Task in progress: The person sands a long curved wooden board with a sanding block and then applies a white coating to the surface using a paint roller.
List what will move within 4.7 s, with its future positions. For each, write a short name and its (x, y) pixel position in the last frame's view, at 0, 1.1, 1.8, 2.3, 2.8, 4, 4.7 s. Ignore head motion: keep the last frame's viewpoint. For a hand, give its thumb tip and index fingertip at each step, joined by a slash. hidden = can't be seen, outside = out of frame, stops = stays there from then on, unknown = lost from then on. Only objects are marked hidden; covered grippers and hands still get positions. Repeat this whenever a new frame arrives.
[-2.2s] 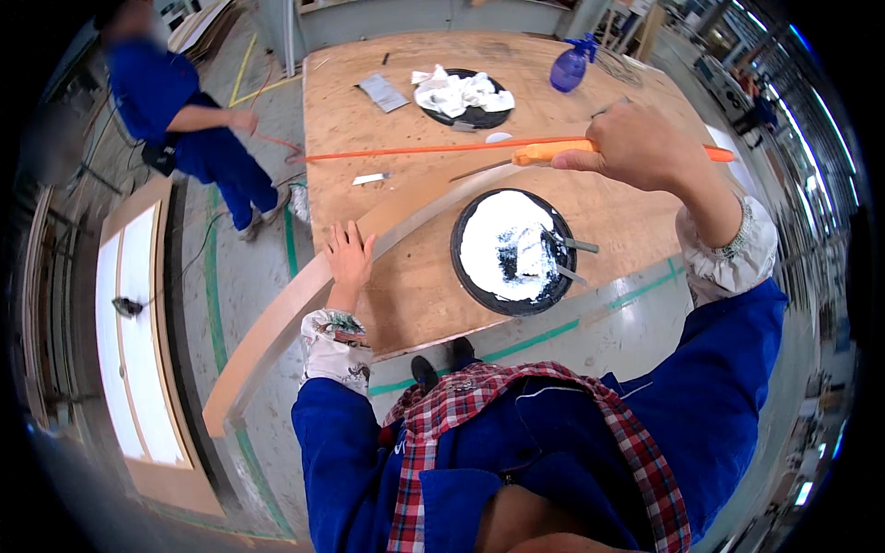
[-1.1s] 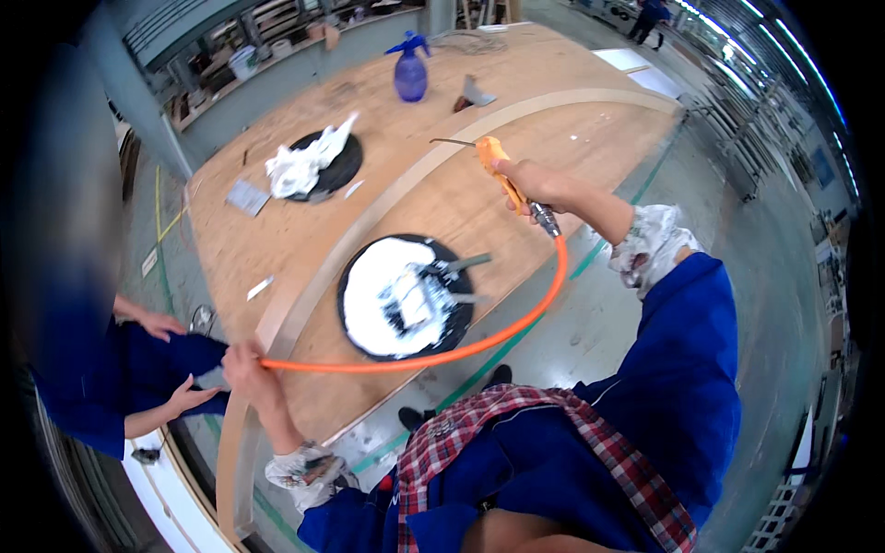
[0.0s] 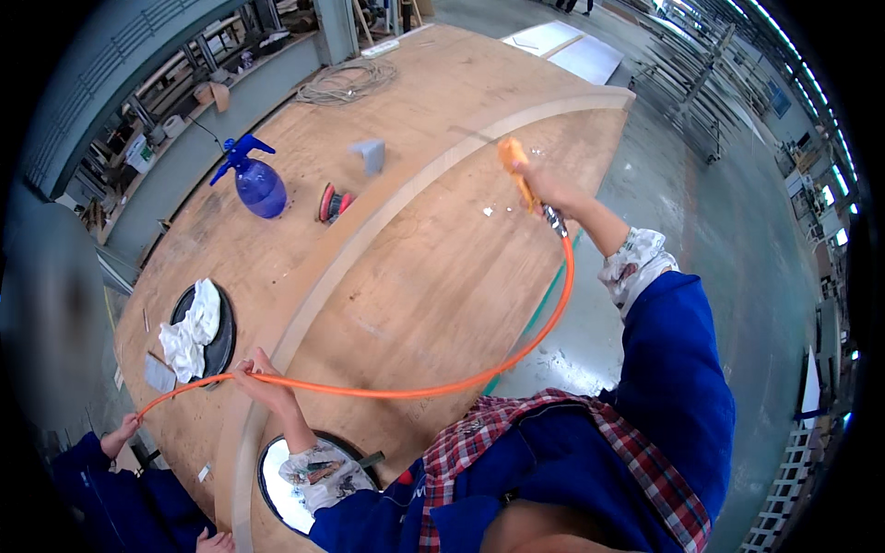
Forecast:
orange air blow gun with hose: (517, 163) (623, 126) (626, 116) (649, 113) (651, 118) (607, 92) (531, 116)
left hand: (259, 350)/(248, 361) (387, 253)/(377, 274) (422, 223)/(409, 242) (489, 181)/(483, 184) (496, 191)/(488, 189) (525, 191)/(518, 195) (469, 309)/(449, 313)
right hand: (518, 165)/(522, 193) (616, 116)/(610, 132) (620, 116)/(611, 131) (645, 111)/(632, 121) (650, 116)/(642, 130) (610, 92)/(615, 107) (517, 114)/(519, 137)

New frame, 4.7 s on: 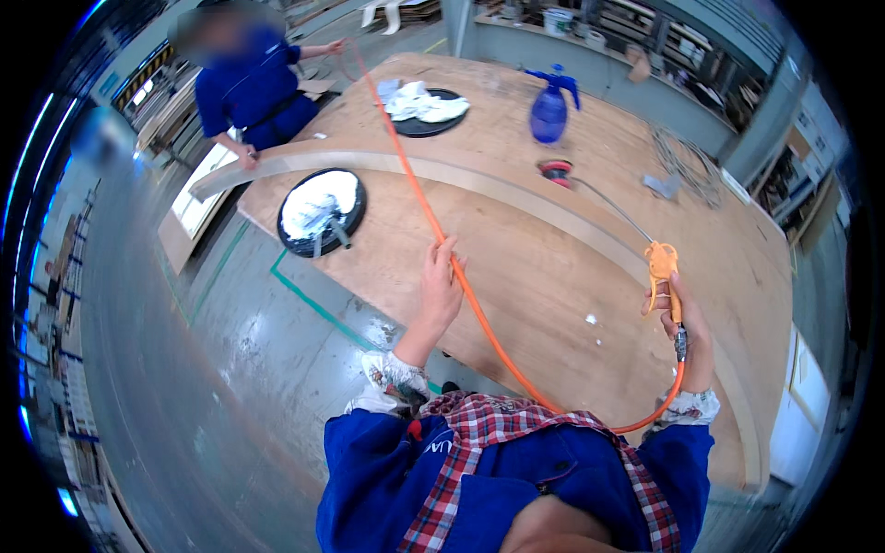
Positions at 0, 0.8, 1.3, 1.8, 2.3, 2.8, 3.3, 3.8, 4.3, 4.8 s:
orange air blow gun with hose: (662, 268) (502, 227) (511, 222) (550, 163) (649, 192) (625, 207) stops
paint roller with dark green handle: (332, 221) (332, 221) (332, 221) (332, 221) (332, 221) (332, 221) (332, 221) (339, 230) (366, 234) (359, 263)
round black tray of white coating: (321, 212) (321, 212) (321, 212) (321, 212) (321, 212) (321, 212) (321, 212) (332, 223) (353, 226) (366, 235)
left hand: (460, 262)/(451, 240) (329, 230)/(343, 222) (365, 233)/(377, 224) (368, 147)/(388, 149) (487, 196)/(496, 211) (325, 295)/(333, 302) (289, 255)/(300, 261) (314, 270)/(324, 277) (326, 280)/(331, 286) (326, 231)/(336, 235)
right hand: (673, 274)/(654, 292) (510, 223)/(499, 232) (520, 222)/(508, 233) (566, 164)/(554, 164) (668, 183)/(663, 184) (658, 191)/(664, 190) (353, 236)/(375, 233) (346, 264)/(358, 265) (363, 255)/(368, 269) (359, 289)/(368, 305)

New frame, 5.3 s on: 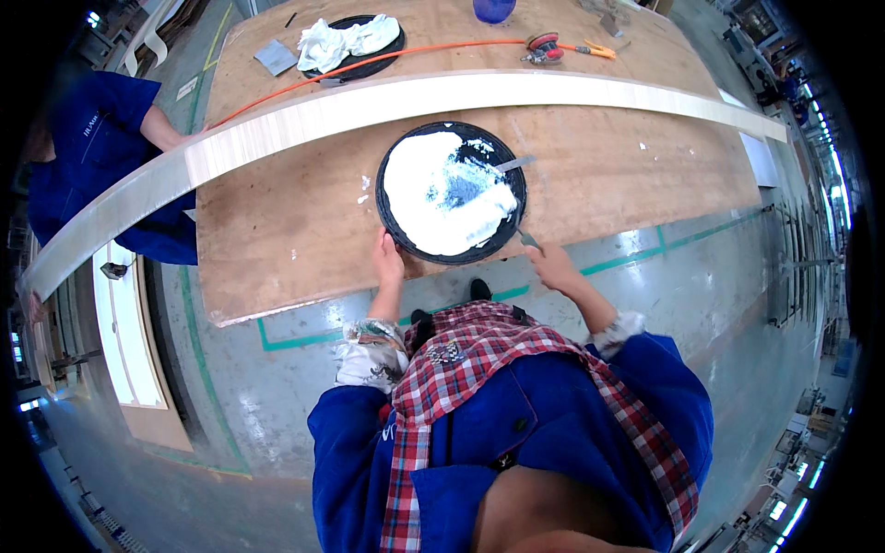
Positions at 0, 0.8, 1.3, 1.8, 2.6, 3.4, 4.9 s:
paint roller with dark green handle: (512, 224) (471, 167) (477, 166) (469, 168) (527, 190) (504, 184) (509, 185)
right hand: (527, 243)/(534, 255) (481, 196)/(494, 207) (489, 198)/(501, 208) (482, 197)/(495, 206) (551, 201)/(561, 211) (529, 185)/(537, 188) (521, 213)/(531, 224)

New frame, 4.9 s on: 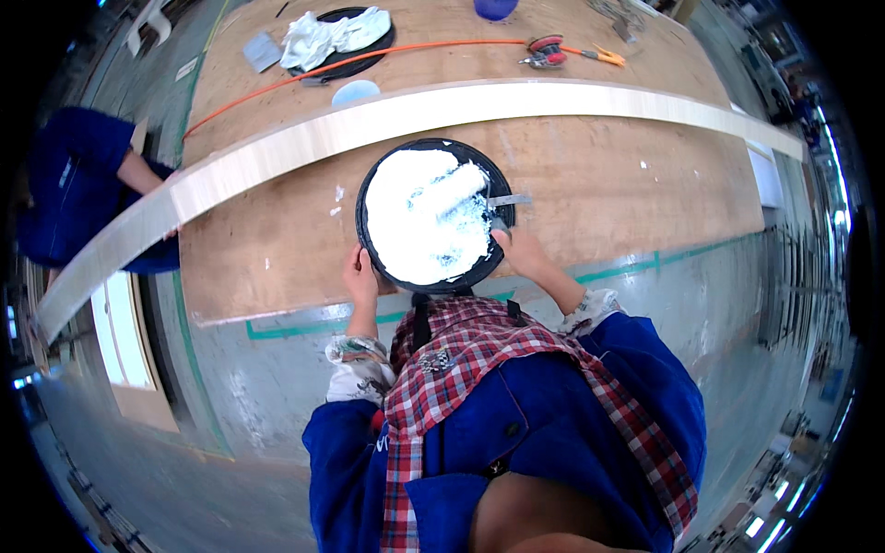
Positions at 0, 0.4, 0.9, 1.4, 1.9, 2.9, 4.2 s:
paint roller with dark green handle: (481, 207) (477, 217) (695, 203) (775, 230) (794, 192) (794, 183) (792, 182)
round black tray of white coating: (436, 216) (420, 214) (466, 200) stops
left hand: (363, 252)/(360, 245) (349, 253)/(351, 248) (488, 190)/(477, 178) (657, 264)/(648, 262) (712, 145)/(704, 141) (714, 182)/(716, 180) (725, 189)/(723, 178)
right hand: (493, 236)/(505, 245) (487, 249)/(497, 260) (682, 244)/(671, 253) (759, 240)/(753, 239) (783, 190)/(777, 187) (787, 191)/(783, 191) (787, 193)/(783, 194)

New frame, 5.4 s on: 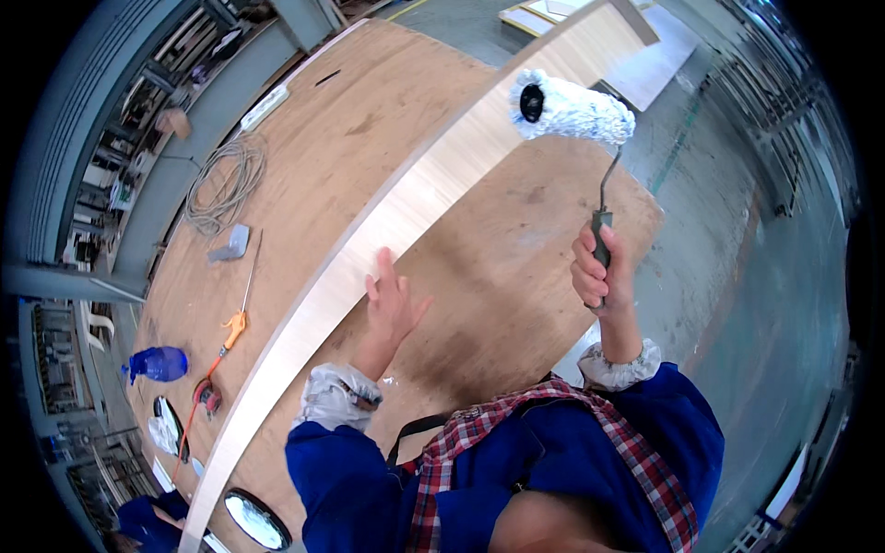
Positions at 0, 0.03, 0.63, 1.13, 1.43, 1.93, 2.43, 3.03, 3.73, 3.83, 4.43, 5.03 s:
paint roller with dark green handle: (613, 159) (613, 161) (622, 111) (628, 63) (632, 60) (623, 61) (608, 92) (632, 94) (625, 76) (638, 68) (633, 56) (608, 77)
long curved wooden board: (297, 339) (297, 339) (386, 219) (386, 226) (386, 227) (381, 229) (378, 230) (381, 228) (379, 233) (377, 234) (375, 232) (377, 239)
left hand: (423, 298)/(394, 284) (423, 303)/(396, 288) (366, 166)/(391, 187) (358, 174)/(378, 197) (361, 174)/(379, 197) (361, 173)/(371, 192) (361, 175)/(368, 188) stops
right hand: (604, 226)/(591, 250) (604, 226)/(590, 249) (584, 138)/(567, 151) (592, 78)/(575, 91) (591, 65)/(571, 75) (579, 69)/(558, 81) (573, 104)/(553, 119) (591, 107)/(570, 120) (588, 90)/(570, 104) (597, 78)/(578, 91) (596, 66)/(576, 80) (571, 98)/(549, 110)

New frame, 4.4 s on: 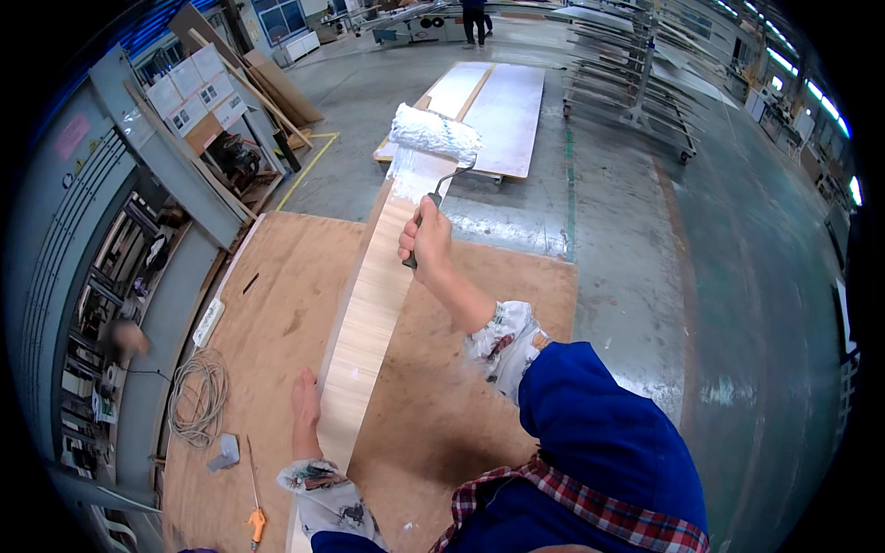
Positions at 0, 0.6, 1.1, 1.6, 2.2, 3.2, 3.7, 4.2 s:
paint roller with dark green handle: (452, 170) (441, 203) (416, 339) (408, 378) (412, 152) (432, 191) (402, 369) (360, 502)
long curved wooden board: (342, 408) (343, 414) (338, 418) (335, 426) (336, 413) (334, 422) (324, 450) (309, 508)
left hand: (302, 368)/(313, 378) (306, 369)/(317, 378) (292, 372)/(308, 374) (287, 379)/(293, 372) (290, 389)/(282, 383) (287, 389)/(271, 383) (272, 420)/(268, 413) (274, 540)/(263, 533)
right hand: (427, 201)/(417, 225) (422, 241)/(410, 262) (407, 376)/(407, 403) (397, 416)/(402, 440) (390, 188)/(388, 209) (409, 231)/(402, 256) (397, 409)/(402, 430) (352, 519)/(355, 535)

